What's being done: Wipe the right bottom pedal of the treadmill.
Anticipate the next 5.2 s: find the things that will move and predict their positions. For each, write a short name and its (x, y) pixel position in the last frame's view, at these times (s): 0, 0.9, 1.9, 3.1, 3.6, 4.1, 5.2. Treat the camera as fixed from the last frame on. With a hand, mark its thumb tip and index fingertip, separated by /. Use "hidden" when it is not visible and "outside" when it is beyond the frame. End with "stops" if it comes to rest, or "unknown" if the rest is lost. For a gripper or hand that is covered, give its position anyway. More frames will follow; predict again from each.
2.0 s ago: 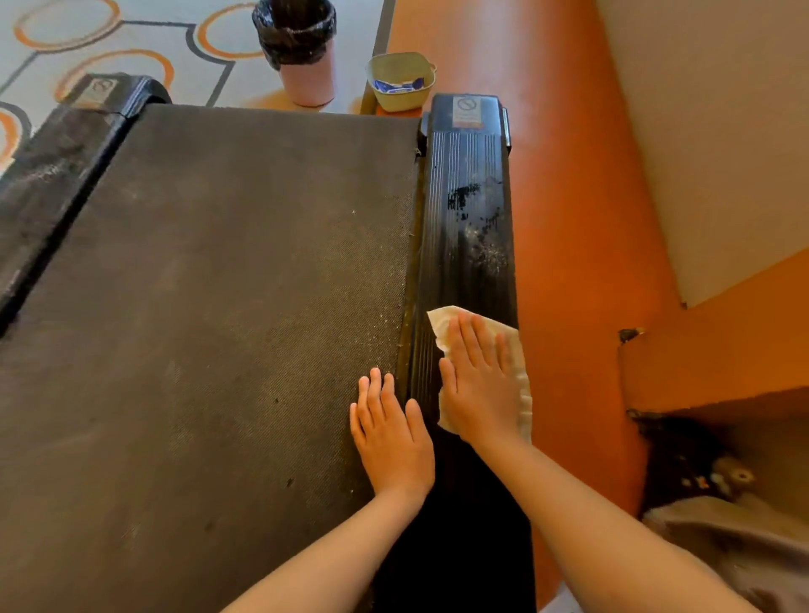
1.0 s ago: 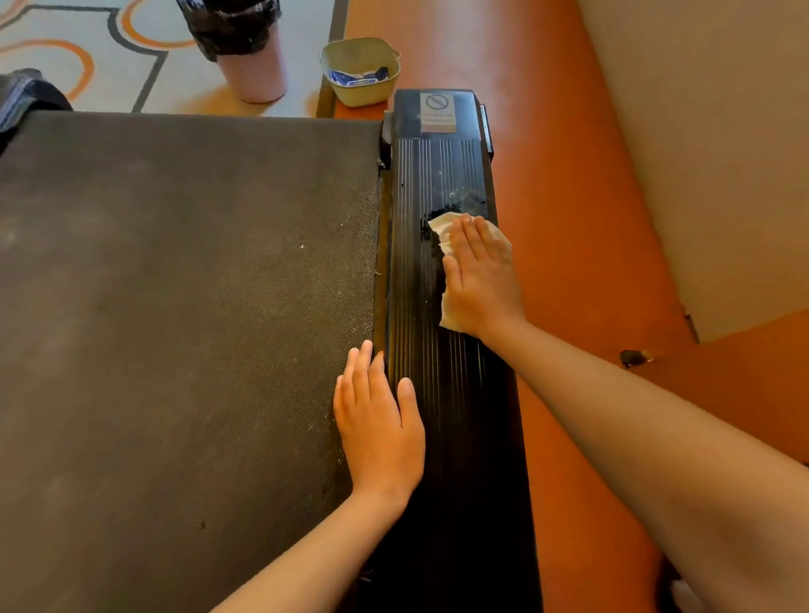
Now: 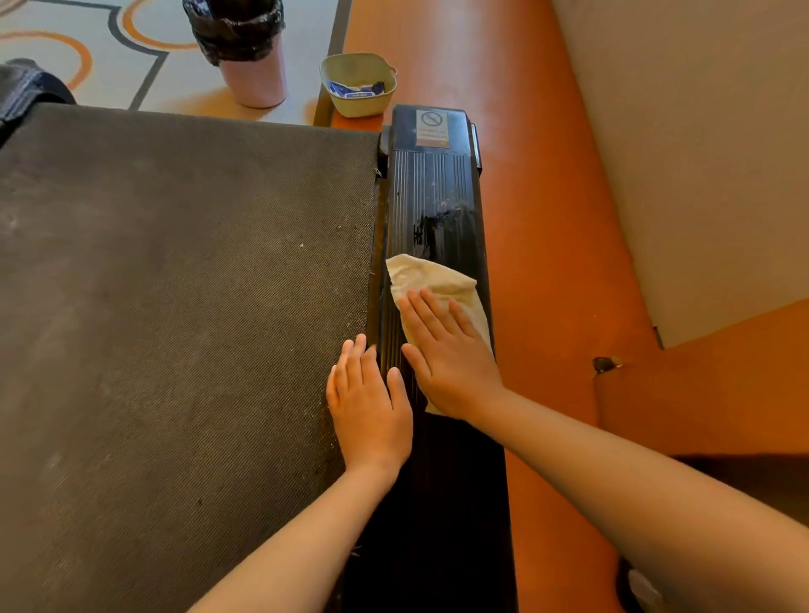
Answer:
white wet wipe: (439, 316) (433, 323) (458, 265) (444, 372) (433, 303) (424, 259) (418, 228)
left hand: (391, 365)/(370, 339) (383, 368)/(369, 340) (380, 366)/(370, 341) (377, 364)/(369, 339) (384, 329)/(372, 323) (384, 261)/(381, 284) (385, 271)/(382, 289)
right hand: (407, 341)/(406, 296) (395, 348)/(390, 305) (435, 272)/(442, 237) (426, 380)/(410, 338) (403, 290)/(403, 247) (391, 263)/(392, 237) (385, 221)/(383, 197)

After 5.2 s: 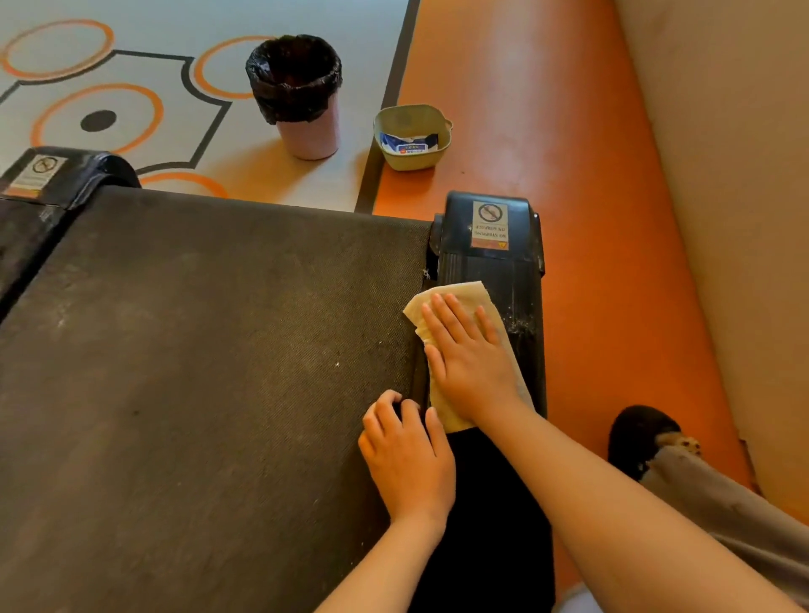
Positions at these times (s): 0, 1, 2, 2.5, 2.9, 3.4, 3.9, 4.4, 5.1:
white wet wipe: (468, 350) (487, 376) (507, 379) (520, 277) (516, 381) (493, 366) (484, 425) (494, 324) (510, 422)
right hand: (431, 343)/(430, 307) (452, 372)/(460, 329) (485, 377)/(494, 330) (509, 263)/(529, 235) (509, 369)/(535, 332) (471, 360)/(485, 317) (455, 435)/(470, 381) (470, 311)/(491, 273) (481, 420)/(514, 363)

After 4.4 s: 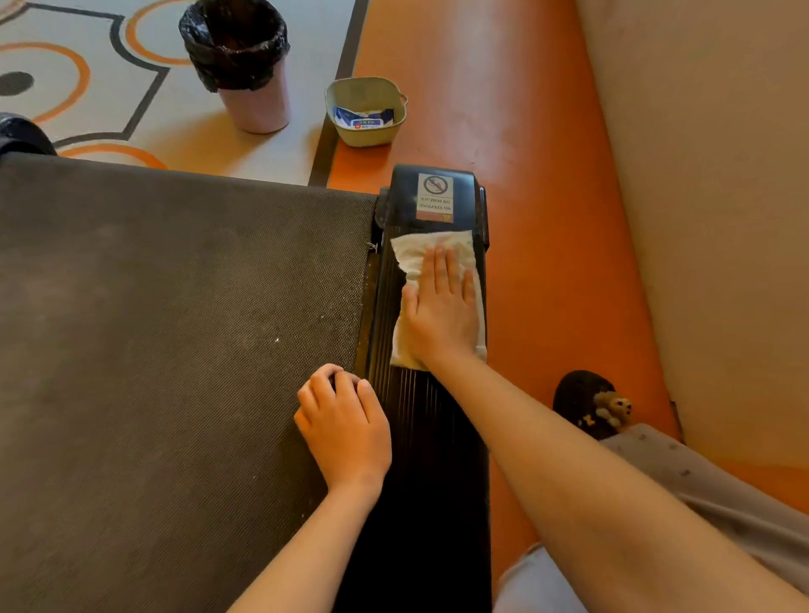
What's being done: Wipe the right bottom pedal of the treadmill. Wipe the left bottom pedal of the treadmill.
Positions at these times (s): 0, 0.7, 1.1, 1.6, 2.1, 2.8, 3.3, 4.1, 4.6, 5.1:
white wet wipe: (437, 296) (450, 390) (457, 274) (407, 344) (472, 419) (634, 243) outside hidden hidden hidden
left hand: (356, 381)/(360, 388) (360, 386)/(358, 391) (360, 385)/(360, 390) (358, 385)/(358, 387) (361, 367)/(355, 368) (544, 221)/(518, 235) outside unknown
right hand: (412, 283)/(434, 245) (420, 390)/(454, 333) (446, 256)/(479, 226) (380, 348)/(369, 312) (485, 376)/(484, 382) (640, 200)/(643, 239) outside unknown

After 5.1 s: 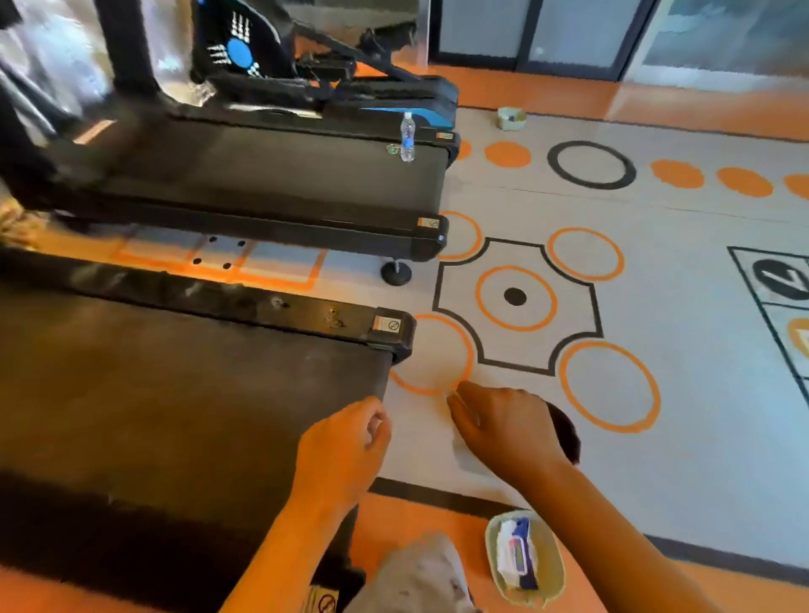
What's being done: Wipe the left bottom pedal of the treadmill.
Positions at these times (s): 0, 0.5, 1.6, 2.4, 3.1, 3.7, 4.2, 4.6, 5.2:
white wet wipe: (460, 423) (359, 260) (356, 109) (122, 107) (108, 166) (173, 248) (152, 247) (110, 220) (71, 234)
left hand: (389, 413)/(389, 417) (296, 267)/(296, 271) (335, 133)/(332, 129) (116, 137)/(106, 138) (129, 173)/(125, 183) (180, 233)/(190, 259) (149, 239)/(149, 244) (105, 218)/(105, 222) (62, 227)/(65, 228)
right hand: (448, 394)/(470, 417) (347, 228)/(352, 239) (336, 94)/(338, 112) (95, 99)/(116, 104) (90, 164)/(99, 176) (166, 248)/(172, 253) (141, 246)/(149, 252) (79, 223)/(83, 235) (46, 236)/(48, 243)

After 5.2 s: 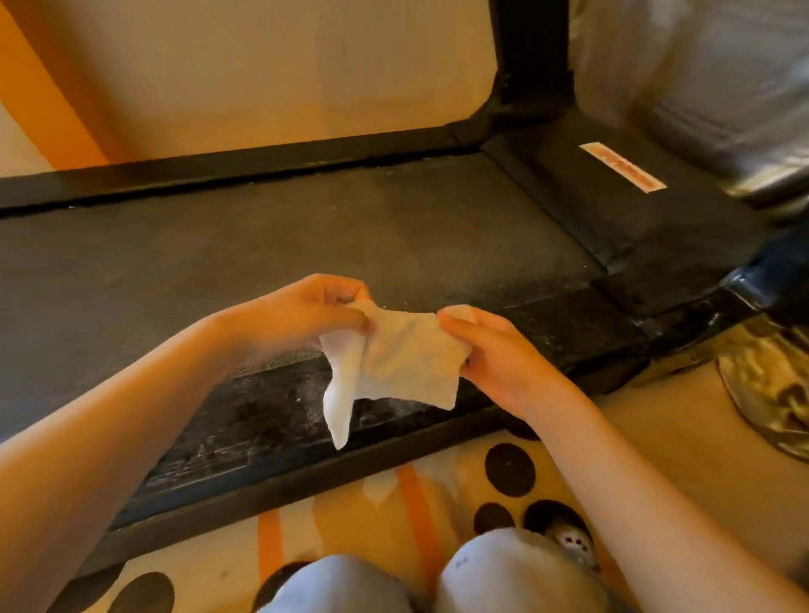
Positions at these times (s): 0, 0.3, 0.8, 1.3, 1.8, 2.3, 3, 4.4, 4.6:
white wet wipe: (394, 361) (547, 341) (664, 315) (650, 301) (677, 299) (668, 281) (669, 246) (730, 276) (704, 305)
left hand: (381, 331)/(372, 335) (508, 311)/(504, 309) (644, 253)/(630, 237) (577, 303)/(543, 292) (559, 338)/(518, 320) stops
right hand: (442, 314)/(427, 312) (612, 319)/(603, 312) (726, 321)/(716, 321) (623, 303)/(609, 287) (641, 285)/(649, 264) (625, 263)/(627, 243) (637, 221)/(659, 212) (671, 277)/(711, 258) (655, 296)/(668, 281)

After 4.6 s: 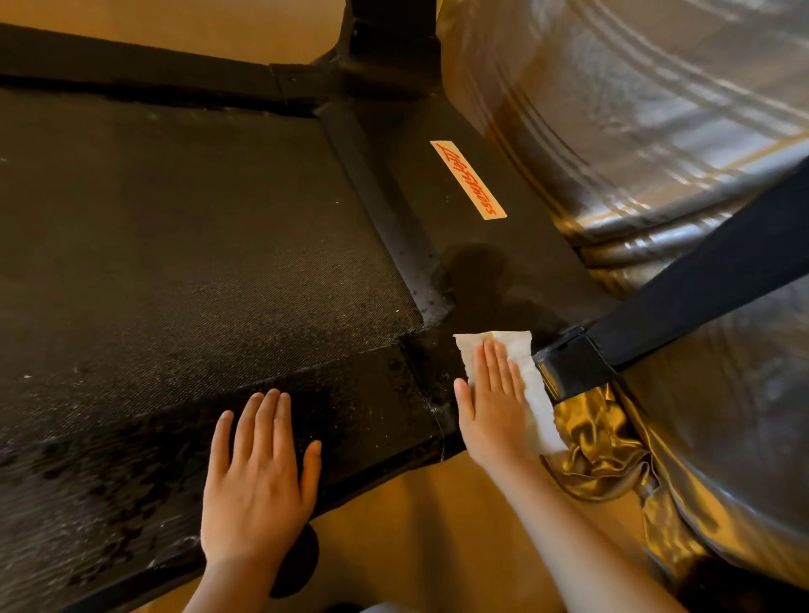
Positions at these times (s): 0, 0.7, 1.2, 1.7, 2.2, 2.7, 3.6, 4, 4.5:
white wet wipe: (508, 389) (439, 397) (425, 391) (396, 418) (387, 415) (359, 424) (378, 414) (287, 460) (378, 423)
left hand: (312, 443)/(272, 409) (313, 443)/(272, 407) (312, 440)/(273, 404) (311, 440)/(272, 404) (310, 439)/(272, 404) (300, 439)/(271, 402) (301, 439)/(277, 399) (169, 487)/(144, 433) (159, 503)/(134, 448)
right hand: (458, 375)/(481, 346) (417, 380)/(418, 344) (391, 357)/(401, 320) (367, 411)/(382, 365) (349, 398)/(371, 352) (330, 425)/(339, 377) (372, 421)/(366, 384) (244, 466)/(261, 420) (342, 410)/(365, 361)

